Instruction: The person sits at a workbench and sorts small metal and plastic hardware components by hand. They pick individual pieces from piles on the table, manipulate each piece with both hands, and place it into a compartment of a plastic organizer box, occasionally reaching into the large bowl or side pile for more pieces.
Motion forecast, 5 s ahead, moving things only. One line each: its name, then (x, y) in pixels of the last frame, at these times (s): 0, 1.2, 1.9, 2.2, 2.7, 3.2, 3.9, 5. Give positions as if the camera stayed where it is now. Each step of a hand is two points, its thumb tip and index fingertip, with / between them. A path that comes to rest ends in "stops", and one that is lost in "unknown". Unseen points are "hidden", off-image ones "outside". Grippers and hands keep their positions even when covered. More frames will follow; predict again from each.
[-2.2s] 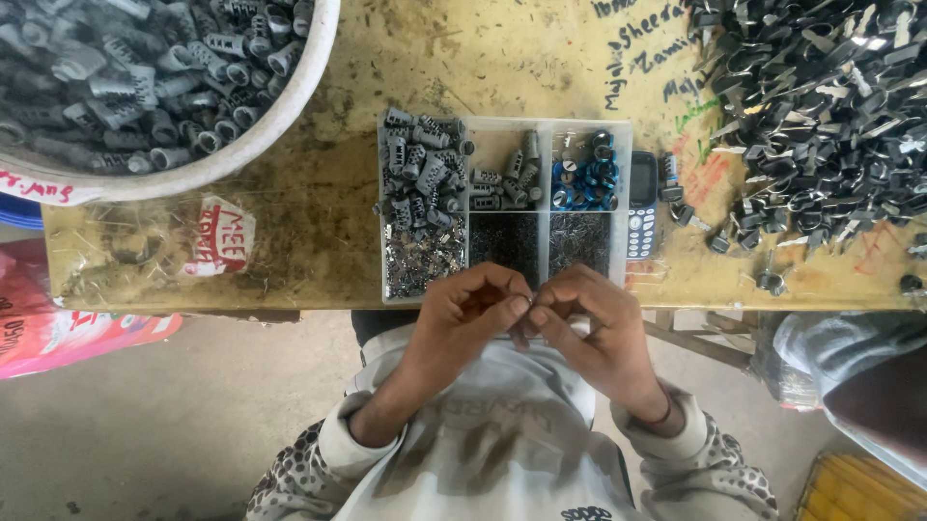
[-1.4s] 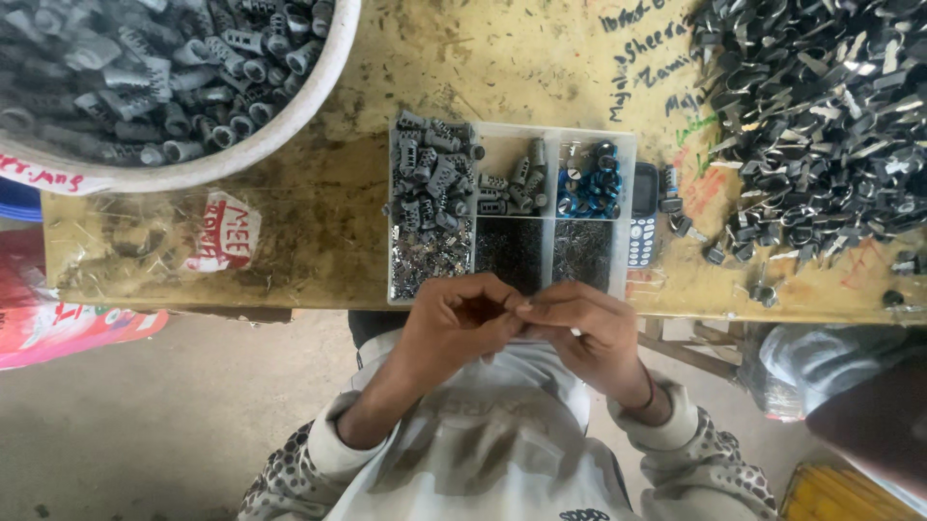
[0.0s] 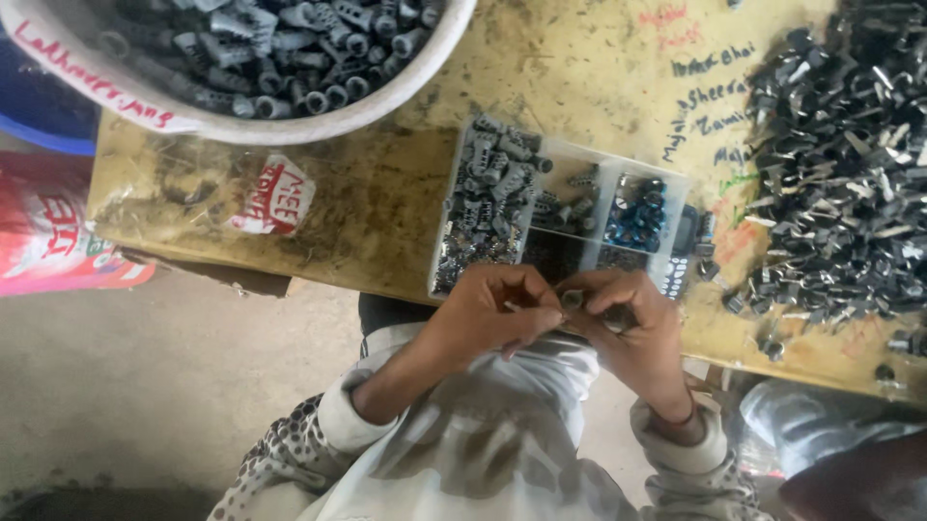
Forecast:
grey slotted plastic housing: (574, 300) (563, 312) (561, 308) (578, 317) (563, 327) (552, 321) (566, 324) hidden
blue round cap: hidden hidden (657, 213) (584, 311) (568, 326) (560, 324) (572, 325) hidden
grey housing with blue cap: (705, 234) (705, 234) (705, 234) (705, 234) (705, 234) (705, 234) (622, 310) hidden
black cap with metal clip: (708, 269) (708, 269) (708, 269) (708, 269) (708, 269) (708, 270) (607, 301) hidden
left hand: (555, 316)/(551, 317) (553, 327)/(560, 309) (547, 321)/(549, 317) (549, 330)/(572, 318) (546, 348)/(570, 326) (555, 328)/(567, 309) (560, 329)/(574, 305) (497, 300)/(490, 297)
right hand: (571, 313)/(592, 289) (557, 346)/(562, 294) (673, 218)/(670, 210) (599, 334)/(588, 299) (579, 334)/(578, 297) (706, 290)/(717, 270) (600, 323)/(645, 319) (735, 255)/(789, 201)

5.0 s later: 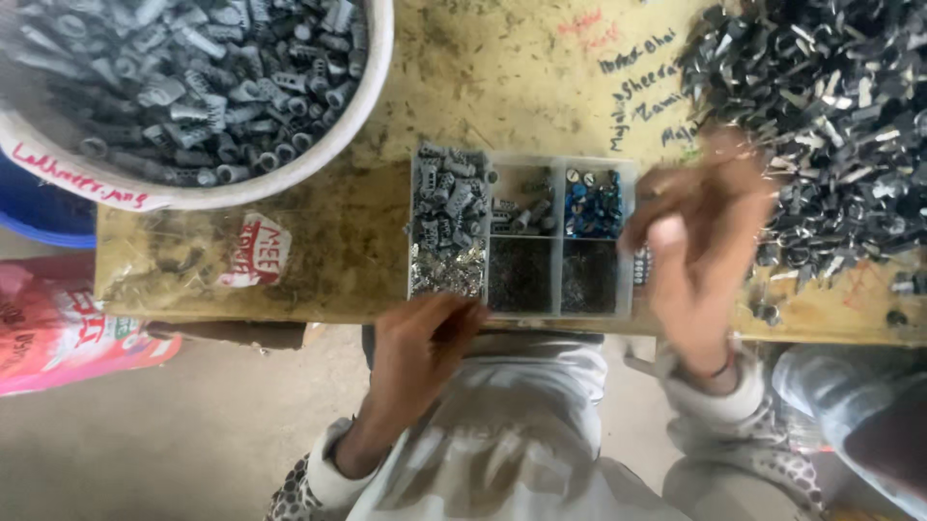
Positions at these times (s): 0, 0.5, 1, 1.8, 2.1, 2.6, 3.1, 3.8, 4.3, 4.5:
tiny metal contact: hidden hidden (462, 286) (535, 310) (532, 319) (515, 316) (522, 319) (540, 319) (538, 320) (527, 325)
left hand: (475, 310)/(469, 309) (443, 310)/(446, 299) (459, 293)/(456, 278) (521, 315)/(527, 297) (526, 324)/(528, 311) (506, 314)/(510, 308) (515, 319)/(520, 308) (532, 322)/(536, 313) (525, 324)/(529, 315) (521, 336)/(525, 324)
right hand: (673, 225)/(711, 166) (536, 295)/(534, 280) (551, 282)/(546, 276) (543, 313)/(534, 313) (540, 320)/(552, 290) (596, 288)/(599, 272) (611, 279)/(609, 264) (601, 299)/(592, 284) (554, 323)/(557, 312) (553, 336)/(541, 329)

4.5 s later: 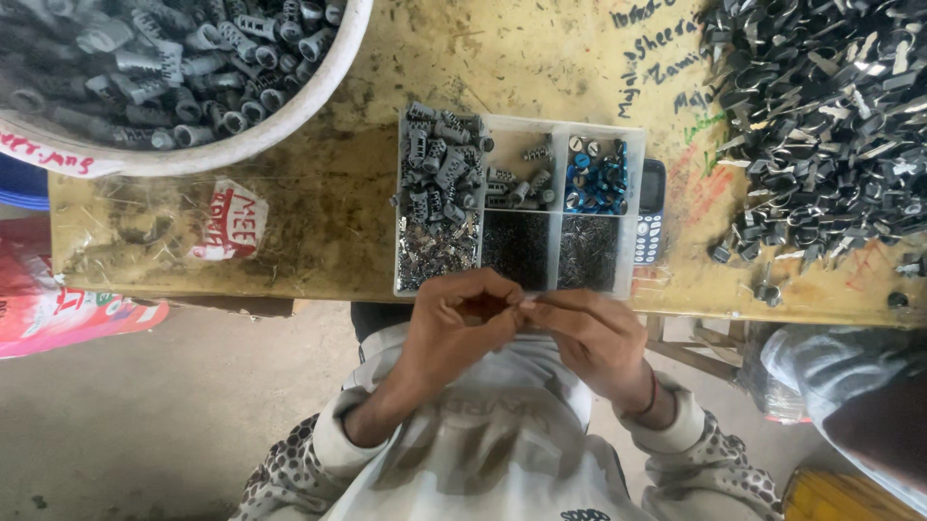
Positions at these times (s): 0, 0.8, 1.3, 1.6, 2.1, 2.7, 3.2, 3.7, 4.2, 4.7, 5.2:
grey slotted plastic housing: hidden hidden (520, 177) (534, 279) (530, 295) (517, 298) (514, 294) (504, 268) (506, 268) (509, 267) (503, 272)
left hand: (515, 315)/(520, 303) (521, 302)/(524, 299) (518, 299)/(521, 296) (520, 302)/(521, 300) (512, 306)/(503, 306) (501, 312)/(491, 313) (515, 309)/(516, 286) (507, 280)/(506, 269) (508, 282)/(509, 272) (510, 281)/(508, 270) (503, 287)/(505, 271)
right hand: (548, 315)/(536, 309) (547, 180)/(543, 159) (536, 185)/(534, 168) (547, 292)/(535, 263) (541, 300)/(528, 274) (554, 306)/(516, 291) (514, 320)/(510, 272) (555, 159)/(544, 143) (559, 162)/(554, 156) (694, 337)/(674, 315) (508, 131)/(465, 70)

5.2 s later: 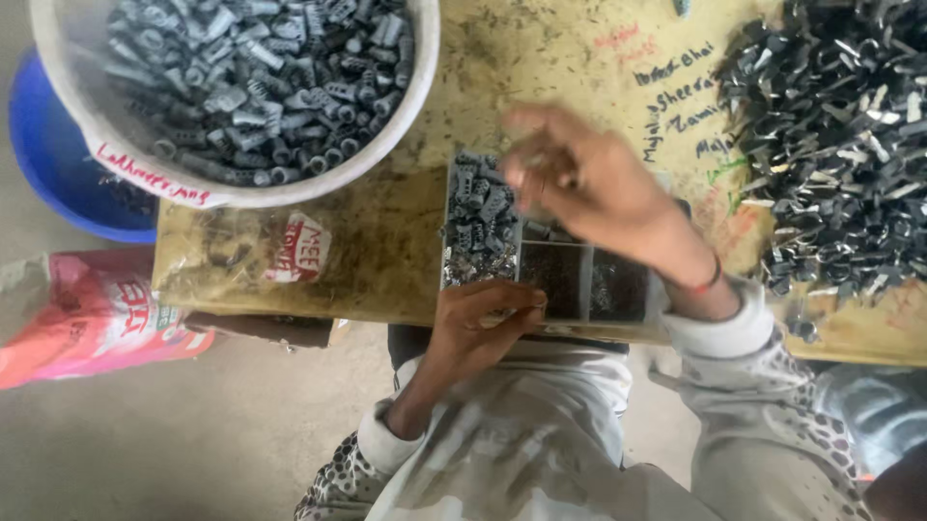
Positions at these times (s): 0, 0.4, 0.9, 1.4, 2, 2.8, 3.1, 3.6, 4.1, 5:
grey slotted plastic housing: (537, 300) (555, 291) (552, 296) (555, 299) (565, 315) (543, 303) (569, 316) (573, 346) (711, 234) (711, 234)
blue round cap: hidden hidden hidden (625, 207) (572, 318) (559, 306) (585, 318) (584, 347) (704, 220) (704, 220)
black cap with metal clip: hidden hidden hidden hidden hidden (837, 206) (675, 303) (583, 347) hidden hidden
left hand: (537, 314)/(540, 298) (548, 303)/(557, 293) (550, 311)/(552, 300) (548, 311)/(559, 299) (554, 344)/(558, 329) (546, 316)/(554, 293) (574, 327)/(586, 307) (575, 355)/(583, 330) (480, 296)/(474, 293) (549, 309)/(555, 288)
right hand: (544, 172)/(509, 122) (667, 238)/(655, 219) (651, 168)/(651, 158) (636, 212)/(633, 208) (586, 324)/(587, 298) (826, 189)/(827, 195) (701, 310)/(683, 276) (606, 364)/(594, 303) (645, 267)/(639, 251) (575, 302)/(555, 303)

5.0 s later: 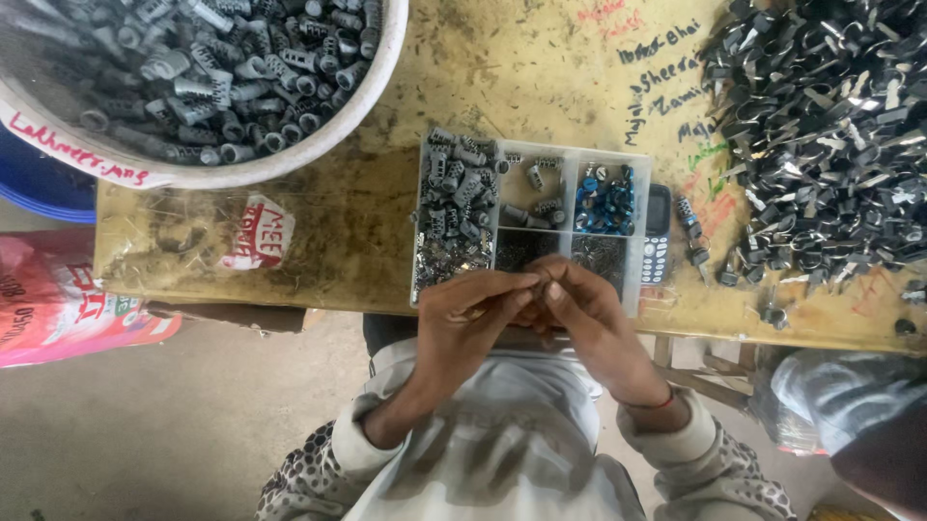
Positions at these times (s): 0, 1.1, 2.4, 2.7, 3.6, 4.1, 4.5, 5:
grey slotted plastic housing: hidden hidden hidden hidden (537, 258) (544, 303) (538, 307) (527, 287)
tiny metal contact: (540, 285) (518, 297) (538, 322) (532, 314) (522, 289) (533, 307) hidden hidden
left hand: (526, 297)/(532, 277) (514, 295)/(517, 290) (528, 325)/(533, 315) (521, 316)/(526, 306) (512, 288)/(518, 290) (527, 307)/(522, 310) (529, 309)/(523, 305) (523, 298)/(528, 283)
right hand: (552, 290)/(532, 291) (604, 282)/(608, 272) (554, 339)/(559, 315) (546, 323)/(551, 303) (548, 266)/(543, 246) (571, 304)/(544, 277) (572, 317)/(544, 287) (607, 205)/(604, 185)

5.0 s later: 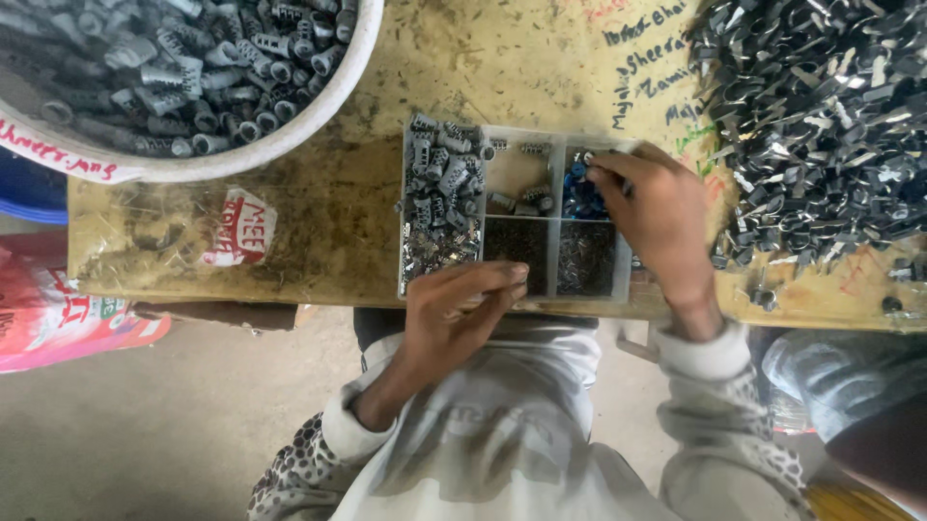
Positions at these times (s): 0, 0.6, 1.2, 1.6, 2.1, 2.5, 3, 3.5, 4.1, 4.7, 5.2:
grey slotted plastic housing: (680, 207) (680, 207) (680, 207) (680, 207) (680, 207) (591, 280) (571, 337) hidden hidden hidden hidden
grey slotted plastic housing: (517, 275) (514, 270) (536, 293) (532, 297) (520, 295) (530, 301) (524, 302) hidden hidden hidden hidden
blue round cap: hidden (606, 177) (547, 292) (540, 296) (535, 296) (540, 301) (534, 301) hidden hidden hidden hidden
black cap with metal clip: (688, 240) (688, 240) (688, 240) (688, 240) (689, 244) (575, 291) (561, 270) hidden hidden hidden hidden
left hand: (514, 286)/(518, 272) (505, 280)/(508, 278) (524, 311)/(532, 297) (531, 310)/(533, 260) (526, 299)/(536, 277) (527, 308)/(534, 283) (520, 311)/(528, 282) (487, 323)/(500, 321) (453, 267)/(443, 267) (461, 272)/(461, 261) (483, 278)/(484, 265)
right hand: (596, 191)/(593, 170) (595, 188)/(622, 173) (560, 302)/(548, 286) (545, 307)/(551, 291) (678, 245)/(705, 231) (586, 292)/(623, 266) (530, 337)/(559, 289) (660, 177)/(690, 144) (541, 279)/(534, 257) (547, 270)/(544, 252) (542, 263)/(527, 248)

